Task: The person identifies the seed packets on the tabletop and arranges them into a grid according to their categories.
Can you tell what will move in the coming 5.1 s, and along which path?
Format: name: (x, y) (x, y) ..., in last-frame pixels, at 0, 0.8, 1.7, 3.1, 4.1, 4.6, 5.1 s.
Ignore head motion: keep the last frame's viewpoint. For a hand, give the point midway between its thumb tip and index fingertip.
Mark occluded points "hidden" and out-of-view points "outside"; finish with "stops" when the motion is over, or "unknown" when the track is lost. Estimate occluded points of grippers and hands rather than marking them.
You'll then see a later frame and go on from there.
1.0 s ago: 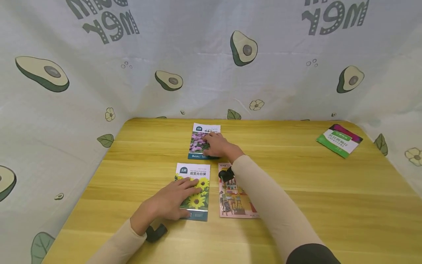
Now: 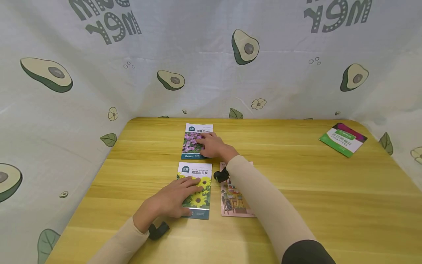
right hand: (205, 145) (232, 137) (305, 131) (339, 147) stops

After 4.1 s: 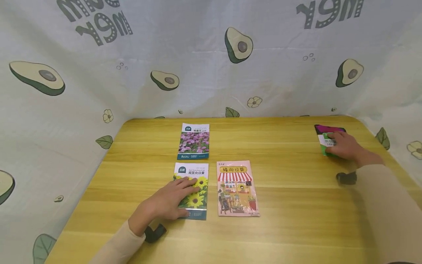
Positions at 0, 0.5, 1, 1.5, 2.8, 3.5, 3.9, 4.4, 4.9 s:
green and magenta seed packet: (333, 140) (333, 139) (333, 140) (331, 140) (317, 140) (305, 140) (302, 141) stops
right hand: (339, 142) (339, 142) (338, 142) (335, 142) (321, 144) (310, 144) (306, 144) (304, 144) (302, 144)

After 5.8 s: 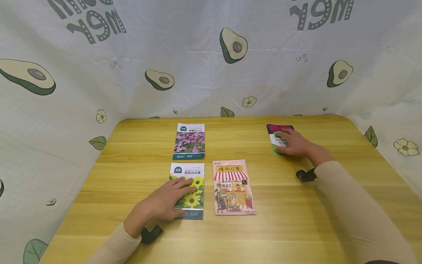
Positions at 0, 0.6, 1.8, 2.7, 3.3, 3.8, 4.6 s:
green and magenta seed packet: (283, 139) (275, 139) (263, 138) (251, 138) (245, 137) (240, 138) (230, 139)
right hand: (286, 142) (278, 142) (264, 140) (254, 139) (247, 139) (241, 139) (231, 140)

